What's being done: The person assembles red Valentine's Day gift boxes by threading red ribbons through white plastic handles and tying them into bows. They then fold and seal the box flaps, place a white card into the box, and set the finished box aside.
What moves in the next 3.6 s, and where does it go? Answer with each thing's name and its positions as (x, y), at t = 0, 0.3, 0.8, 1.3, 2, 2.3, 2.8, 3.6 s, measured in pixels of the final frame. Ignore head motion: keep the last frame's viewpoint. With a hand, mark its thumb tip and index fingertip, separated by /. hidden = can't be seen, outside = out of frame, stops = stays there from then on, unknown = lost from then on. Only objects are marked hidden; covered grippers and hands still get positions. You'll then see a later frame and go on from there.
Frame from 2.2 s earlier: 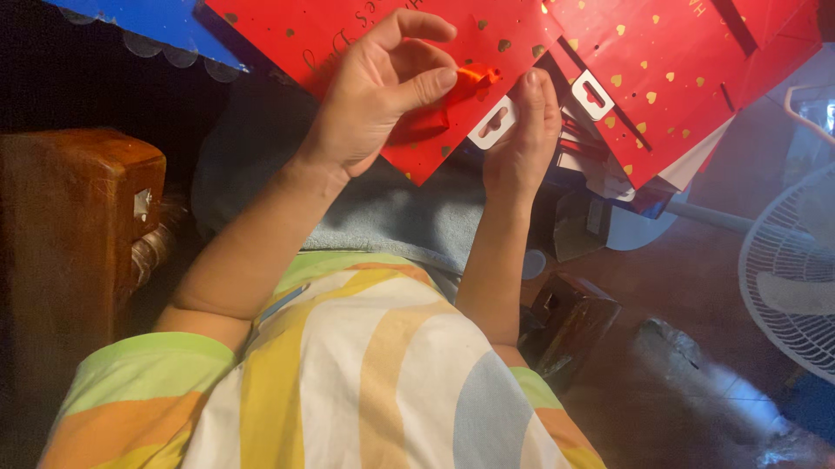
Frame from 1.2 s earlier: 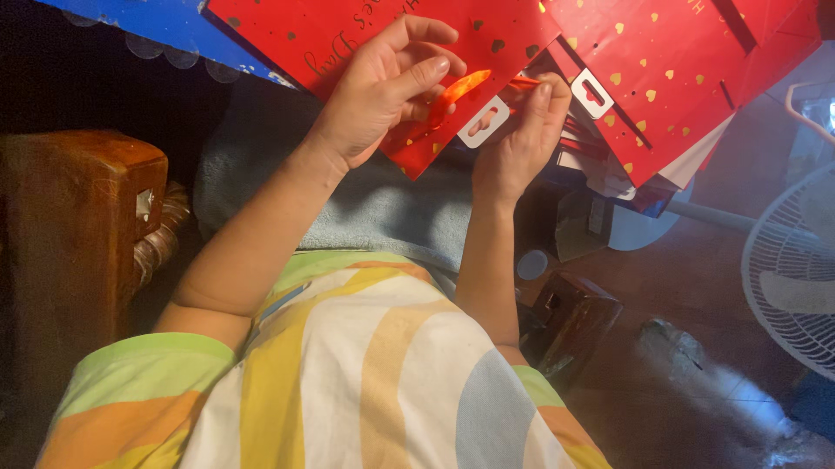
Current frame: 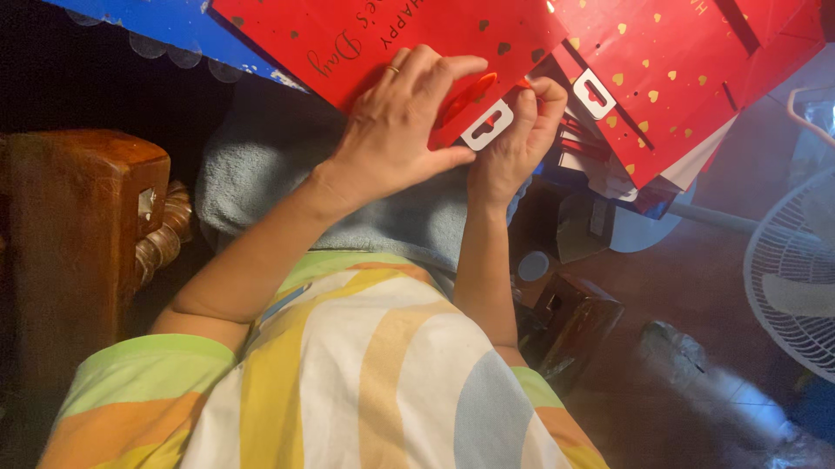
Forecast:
red Valentine's Day gift bag: (391, 36) (400, 23) (441, 23) (440, 28) (439, 29) (435, 22) (470, 33) (514, 64)
red ribbon handle: (470, 91) (480, 79) (505, 70) (510, 47) (511, 46) (496, 90) (514, 111) hidden
left hand: (462, 152)/(472, 67) (454, 125)/(469, 63) (443, 128)/(478, 86) (445, 103)/(478, 67) (442, 107)/(479, 69) (463, 143)/(490, 111) (462, 147)/(468, 130) (543, 100)/(532, 31)
right hand: (530, 93)/(529, 90) (533, 92)/(538, 81) (453, 115)/(454, 112) (530, 180)/(531, 137) (594, 169)/(590, 129) (568, 133)/(546, 74) (525, 132)/(553, 100) (549, 99)/(554, 51)

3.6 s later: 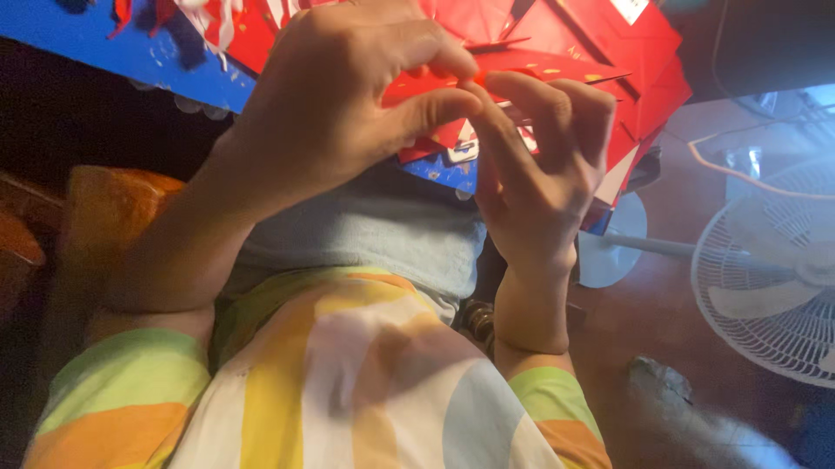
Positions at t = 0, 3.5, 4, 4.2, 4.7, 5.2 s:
red Valentine's Day gift bag: (450, 91) (434, 105) (405, 117) (402, 105) (408, 88) (419, 94)
red ribbon handle: hidden hidden (439, 45) (433, 24) (448, 57) (462, 87)
white card: hidden outside outside outside (593, 24) (443, 127)
left hand: (468, 109)/(457, 70) outside (352, 29)/(377, 22) (352, 15)/(363, 4) (355, 28)/(361, 24) (305, 58)/outside
right hand: (479, 118)/(473, 83) (435, 16)/outside unknown

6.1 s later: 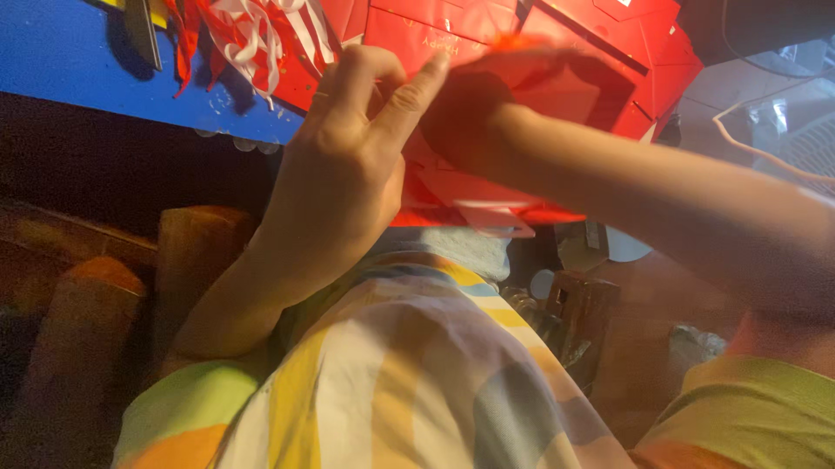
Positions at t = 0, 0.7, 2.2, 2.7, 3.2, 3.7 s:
red Valentine's Day gift bag: (483, 137) (481, 168) (472, 151) (420, 164) (431, 126) (446, 103)
red ribbon handle: (517, 43) (511, 94) (496, 125) (440, 98) (434, 128) (443, 187)
left hand: (389, 143)/(436, 64) (382, 145)/(425, 109) (362, 152)/(419, 79) (336, 109)/(326, 48) (314, 115)/(302, 61) (401, 175)/(391, 133)
right hand: (421, 129)/(417, 125) (414, 139)/(403, 133) (389, 167)/(374, 154) (556, 137)/(541, 111) (527, 177)/(524, 129) (540, 126)/(527, 123)

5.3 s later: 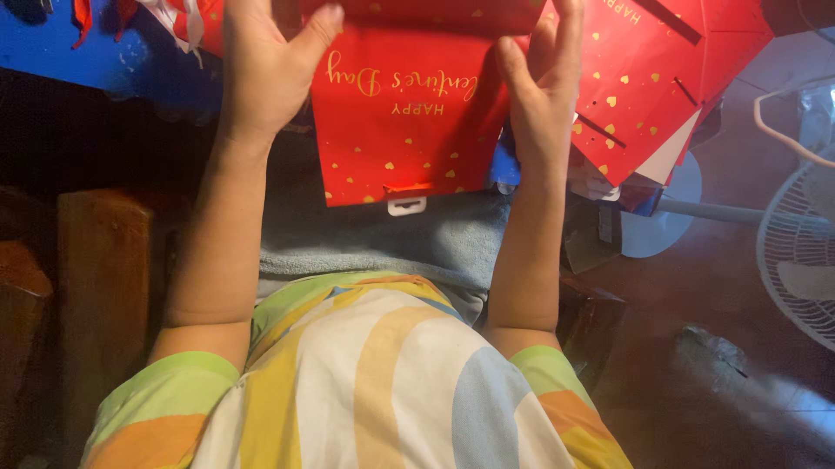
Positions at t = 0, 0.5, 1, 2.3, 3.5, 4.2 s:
red Valentine's Day gift bag: (411, 85) (415, 83) (413, 96) (405, 101) (412, 106) (410, 109)
red ribbon handle: (407, 189) (408, 188) (405, 193) (408, 192) (441, 190) (442, 189)
right hand: (497, 43)/outside (515, 37)/outside (514, 51)/outside (431, 115)/(430, 106) (437, 97)/(433, 79) (439, 89)/(436, 79)

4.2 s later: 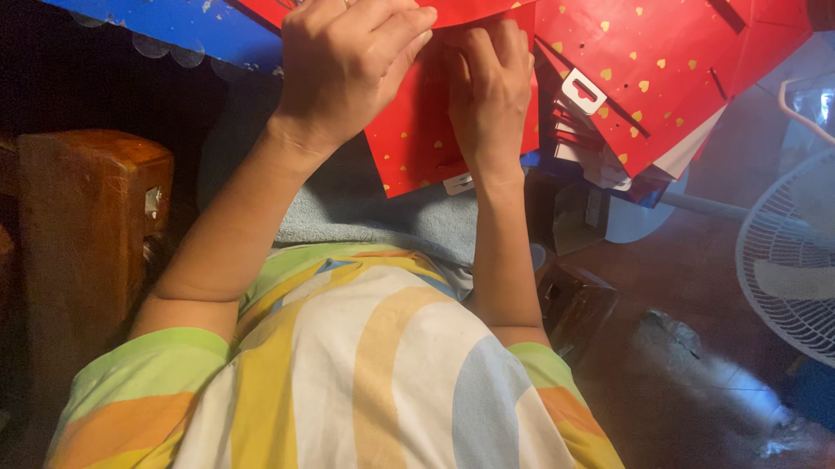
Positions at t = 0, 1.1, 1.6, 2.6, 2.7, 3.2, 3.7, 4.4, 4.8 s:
left hand: (409, 43)/(418, 26) (413, 46)/(418, 31) (412, 57)/(423, 38) (408, 101)/(417, 81) (403, 105)/(415, 83) (405, 105)/(417, 84) (406, 104)/(419, 83) (429, 119)/(426, 77) (430, 119)/(430, 75)
right hand: (456, 52)/(454, 41) (458, 52)/(463, 41) (511, 86)/(510, 74) (455, 86)/(462, 84) (454, 85)/(461, 84) (454, 87)/(461, 86) (452, 88)/(459, 86) (451, 88)/(458, 86) (448, 84)/(465, 82)

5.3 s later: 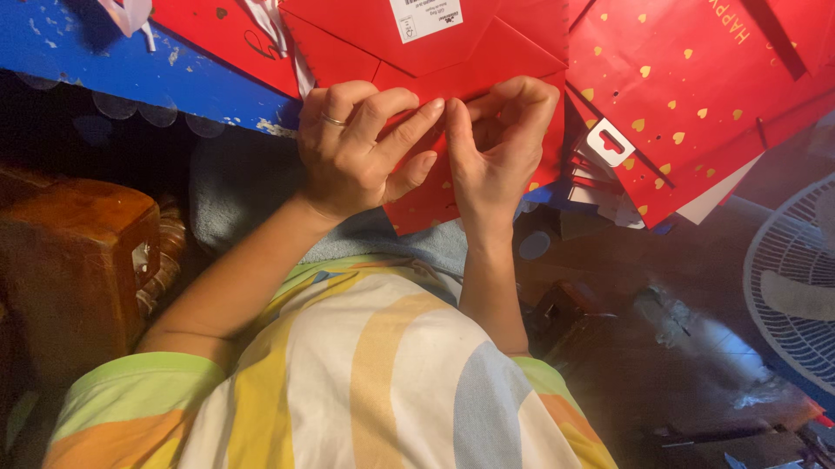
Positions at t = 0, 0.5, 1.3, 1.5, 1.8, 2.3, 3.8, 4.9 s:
red Valentine's Day gift bag: (437, 89) (434, 86) (438, 84) (437, 85) (438, 85) (437, 85) (431, 24) (393, 55)
red ribbon handle: hidden hidden hidden hidden hidden hidden (460, 146) (416, 161)
left hand: (431, 147)/(436, 100) (418, 133)/(437, 98) (420, 128)/(441, 97) (424, 131)/(445, 98) (426, 132)/(442, 99) (432, 141)/(441, 111) (428, 122)/(436, 79) unknown
right hand: (454, 101)/(500, 90) (453, 90)/(498, 85) (489, 107)/(510, 88) (493, 110)/(512, 88) (489, 138)/(511, 126) (466, 149)/(492, 143) (497, 68)/(552, 13) unknown

